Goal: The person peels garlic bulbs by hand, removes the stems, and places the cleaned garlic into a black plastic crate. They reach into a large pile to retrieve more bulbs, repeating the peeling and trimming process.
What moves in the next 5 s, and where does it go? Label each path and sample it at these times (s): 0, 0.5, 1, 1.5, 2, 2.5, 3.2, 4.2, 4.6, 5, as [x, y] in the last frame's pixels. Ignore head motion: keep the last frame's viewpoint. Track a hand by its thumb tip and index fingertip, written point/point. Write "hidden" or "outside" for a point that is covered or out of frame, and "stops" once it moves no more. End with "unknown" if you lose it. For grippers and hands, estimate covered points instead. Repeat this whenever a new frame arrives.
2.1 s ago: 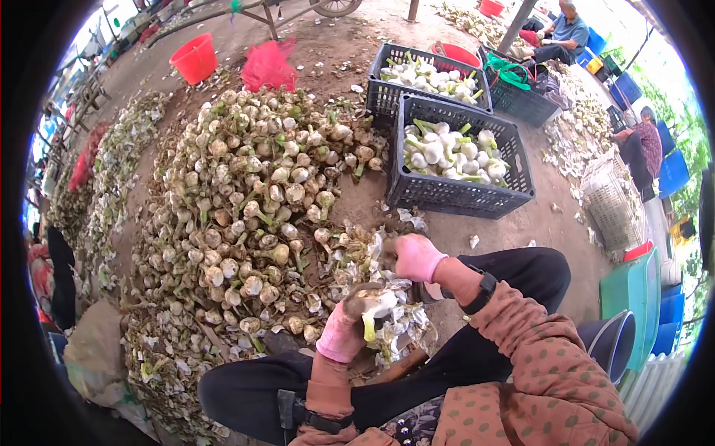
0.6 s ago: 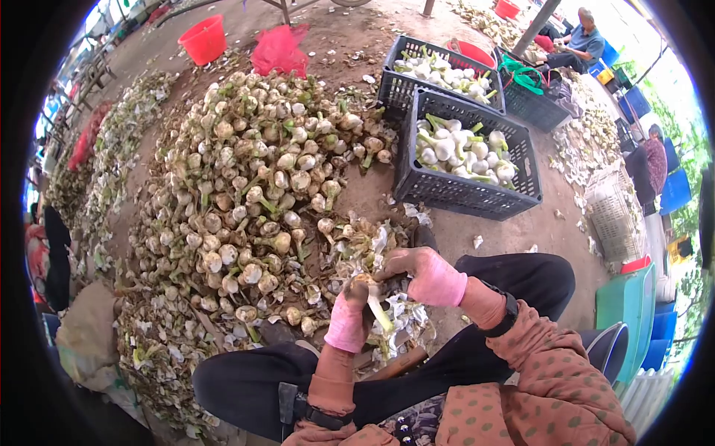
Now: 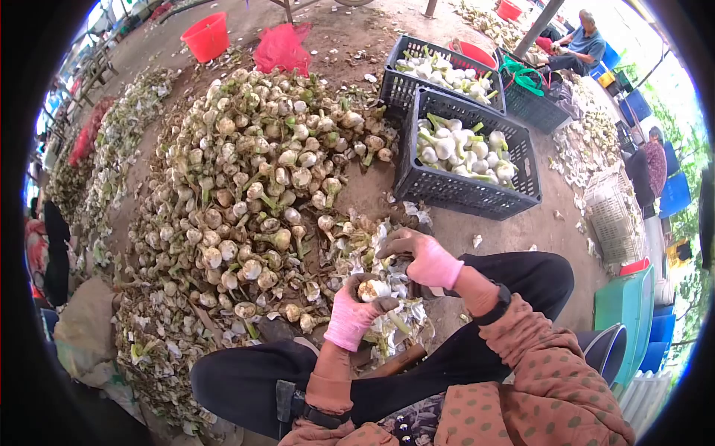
garlic bulb with stem: [373, 291] [378, 302] [381, 308] [377, 301] [377, 307] [369, 296] [471, 97] hidden hidden hidden
garlic bulb with thick green stem: hidden hidden hidden hidden hidden hidden hidden [328, 255] [343, 268] [338, 272]
left hand: [398, 302]/[378, 279] [398, 313]/[384, 294] [388, 326]/[379, 304] [404, 316]/[380, 293] [384, 321]/[368, 298] [392, 304]/[365, 287] [363, 288]/[344, 267] [338, 272]/[311, 240] [360, 274]/[331, 250] [363, 279]/[329, 254]
right hand: [407, 263]/[384, 252] [398, 305]/[383, 295] [398, 313]/[392, 304] [411, 273]/[388, 266] [393, 311]/[385, 302] [405, 267]/[396, 253] [470, 111]/[462, 105] [339, 237]/[328, 213] [345, 249]/[342, 239] [355, 264]/[348, 243]

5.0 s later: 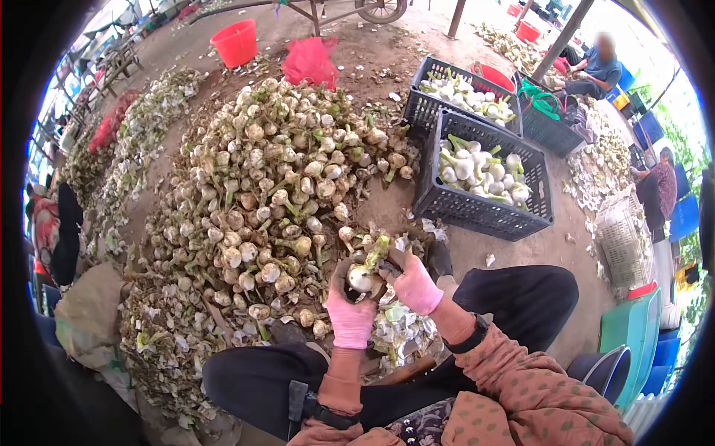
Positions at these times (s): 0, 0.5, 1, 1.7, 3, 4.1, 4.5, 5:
garlic bulb with thick green stem: [361, 278] [374, 282] [370, 279] [387, 283] [456, 204] hidden hidden hidden
left hand: [384, 286]/[354, 261] [349, 270]/[385, 271] [382, 289]/[373, 272] [400, 296]/[382, 266] [379, 282]/[362, 264] [370, 280]/[355, 263] [379, 288]/[360, 269] [386, 287]/[366, 270]
right hand: [378, 271]/[372, 251] [399, 272]/[393, 254] [395, 268]/[390, 255] [407, 278]/[399, 268] [476, 200]/[457, 193] [366, 258]/[365, 257] [367, 265]/[364, 264] [378, 274]/[375, 266]

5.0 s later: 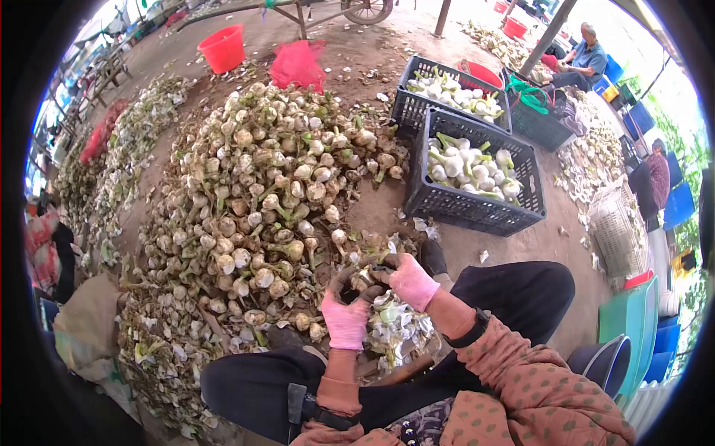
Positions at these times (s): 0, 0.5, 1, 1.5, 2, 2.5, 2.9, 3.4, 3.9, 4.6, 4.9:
small garlic bulb with stem: [361, 280] [360, 283] [387, 283] [370, 279] [375, 281] [375, 281] [381, 284] [376, 278] [472, 100] hidden hidden
garlic bulb with pale stem: [338, 236] [338, 236] [338, 236] [338, 236] [338, 236] [338, 236] [338, 236] [338, 236] [338, 236] [341, 253] [341, 269]
left hand: [379, 287]/[358, 271] [362, 282]/[354, 269] [390, 293]/[379, 271] [370, 281]/[366, 266] [365, 282]/[367, 272] [363, 282]/[367, 275] [383, 293]/[372, 270] [377, 292]/[358, 268] [373, 291]/[368, 278] [353, 288]/[346, 271] [349, 280]/[332, 260]
right hand: [371, 275]/[368, 267] [382, 280]/[377, 271] [401, 258]/[390, 245] [387, 274]/[380, 266] [392, 275]/[382, 264] [395, 280]/[391, 271] [414, 277]/[406, 273] [373, 291]/[369, 270] [455, 123]/[452, 119] [345, 254]/[342, 245] [349, 261]/[343, 259]

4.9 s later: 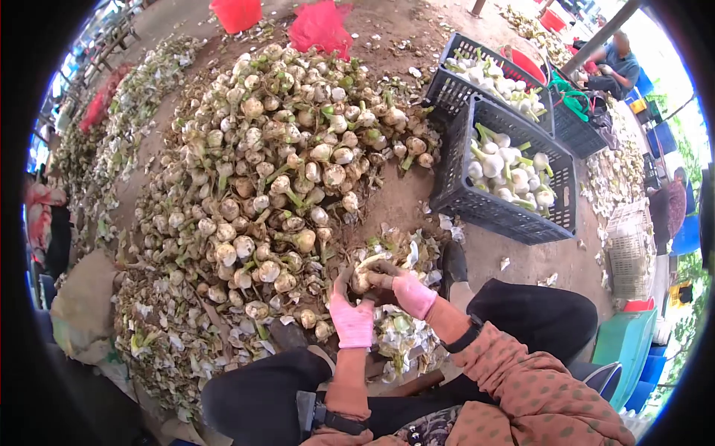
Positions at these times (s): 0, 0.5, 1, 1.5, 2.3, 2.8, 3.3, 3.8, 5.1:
garlic bulb with pale stem: [361, 281] [374, 311] [383, 311] [383, 307] [407, 315] [402, 313] [413, 321] [420, 330] [414, 339]
left hand: [369, 292]/[350, 268] [392, 312]/[369, 291] [378, 311]/[380, 293] [387, 309]/[373, 289] [385, 312]/[405, 302] [397, 320]/[400, 294] [394, 318]/[411, 303] [402, 333]/[413, 309] [439, 352]/[416, 320]
right hand: [372, 275]/[364, 270] [373, 301]/[376, 290] [395, 304]/[392, 290] [401, 303]/[400, 293] [437, 263]/[429, 249] [430, 307]/[412, 290] [443, 319]/[430, 297] [445, 287]/[429, 277] [435, 340]/[417, 330]

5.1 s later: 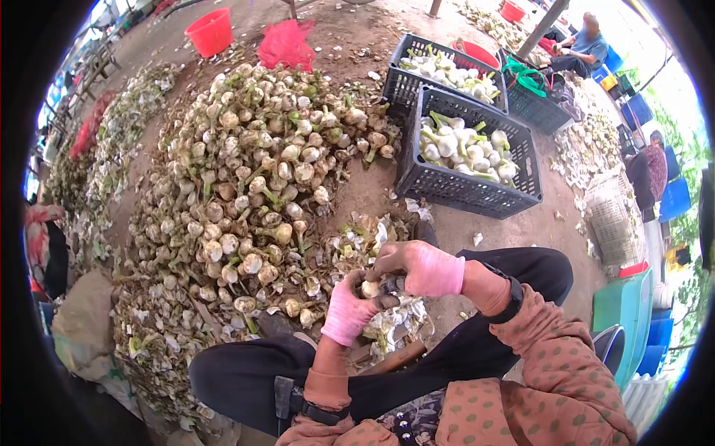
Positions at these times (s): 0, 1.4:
left hand: [398, 300]/[377, 278] [397, 302]/[353, 253]
right hand: [391, 288]/[373, 279] [402, 264]/[388, 252]

